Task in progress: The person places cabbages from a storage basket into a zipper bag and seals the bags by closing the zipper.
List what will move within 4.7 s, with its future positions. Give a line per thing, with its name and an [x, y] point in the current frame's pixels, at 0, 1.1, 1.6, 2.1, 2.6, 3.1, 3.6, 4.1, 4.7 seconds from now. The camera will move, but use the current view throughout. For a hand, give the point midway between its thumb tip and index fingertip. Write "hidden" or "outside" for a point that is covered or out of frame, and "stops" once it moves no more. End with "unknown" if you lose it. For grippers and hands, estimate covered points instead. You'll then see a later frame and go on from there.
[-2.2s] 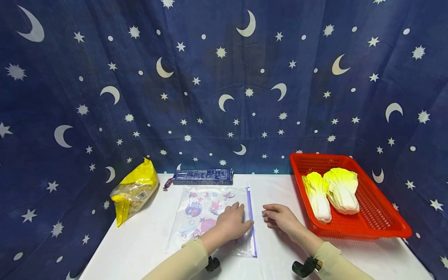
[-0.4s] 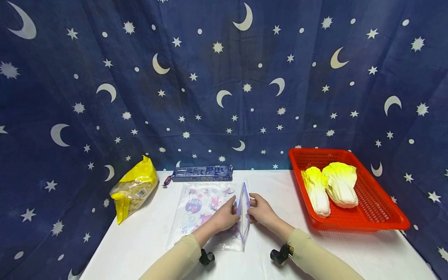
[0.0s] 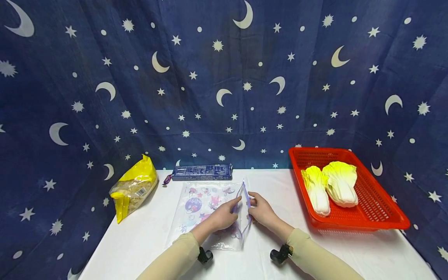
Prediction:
clear printed zipper bag: [211, 215] [214, 214] [218, 212] [224, 212] [223, 211] [223, 212] [223, 213] [219, 209] [219, 209]
left hand: [240, 208] [237, 207] [236, 202] [227, 194] [225, 196] [225, 196] [225, 196] [226, 194] [229, 194]
right hand: [250, 204] [251, 203] [254, 201] [261, 198] [259, 197] [259, 196] [259, 196] [254, 196] [255, 198]

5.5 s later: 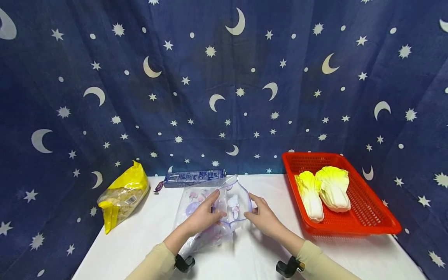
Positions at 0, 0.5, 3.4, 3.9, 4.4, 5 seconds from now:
right hand: [248, 205] [263, 191] [340, 191] [335, 190] [334, 192] [331, 188]

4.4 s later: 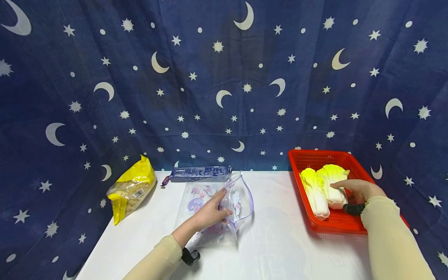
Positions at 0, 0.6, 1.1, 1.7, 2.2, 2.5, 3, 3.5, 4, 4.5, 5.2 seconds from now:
larger napa cabbage: [334, 186] [334, 183] [337, 184] [336, 185] [335, 185] [335, 185] [346, 174] [336, 160] [305, 159] [271, 173] [253, 193]
right hand: [341, 191] [338, 186] [338, 187] [340, 188] [341, 189] [341, 188] [348, 175] [341, 160] [316, 157] [285, 175] [266, 195]

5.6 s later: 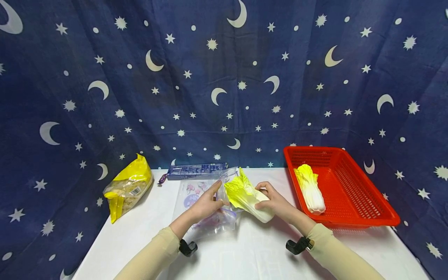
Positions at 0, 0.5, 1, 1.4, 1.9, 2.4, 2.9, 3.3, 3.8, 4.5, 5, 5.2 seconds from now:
larger napa cabbage: [247, 195] [245, 201] [243, 200] [244, 199] [246, 195] [243, 189] [238, 188] [238, 193] stops
left hand: [226, 193] [225, 193] [222, 190] [225, 190] [232, 195] [234, 193] [235, 191] [233, 192] [232, 193] [235, 193] stops
right hand: [257, 199] [253, 204] [249, 205] [249, 203] [250, 190] [248, 183] [244, 182] [247, 189] [248, 189] [248, 192] [246, 197] [247, 196]

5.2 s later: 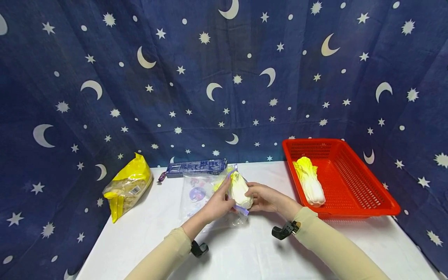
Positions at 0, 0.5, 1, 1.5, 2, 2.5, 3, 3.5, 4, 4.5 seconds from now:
clear printed zipper bag: [214, 198] [213, 196] [213, 195] [214, 194] [216, 195] [221, 193] [223, 187] [224, 178] [227, 170] [231, 166]
larger napa cabbage: [236, 189] [234, 188] [233, 187] [233, 186] [234, 186] [233, 182] [231, 169] [228, 158] [227, 149] [230, 155]
left hand: [234, 190] [235, 189] [233, 188] [233, 185] [230, 183] [225, 178] [220, 166] [216, 158] [213, 147] [213, 143]
right hand: [246, 191] [245, 190] [245, 190] [241, 191] [256, 190] [249, 189] [250, 170] [247, 158] [246, 144] [247, 138]

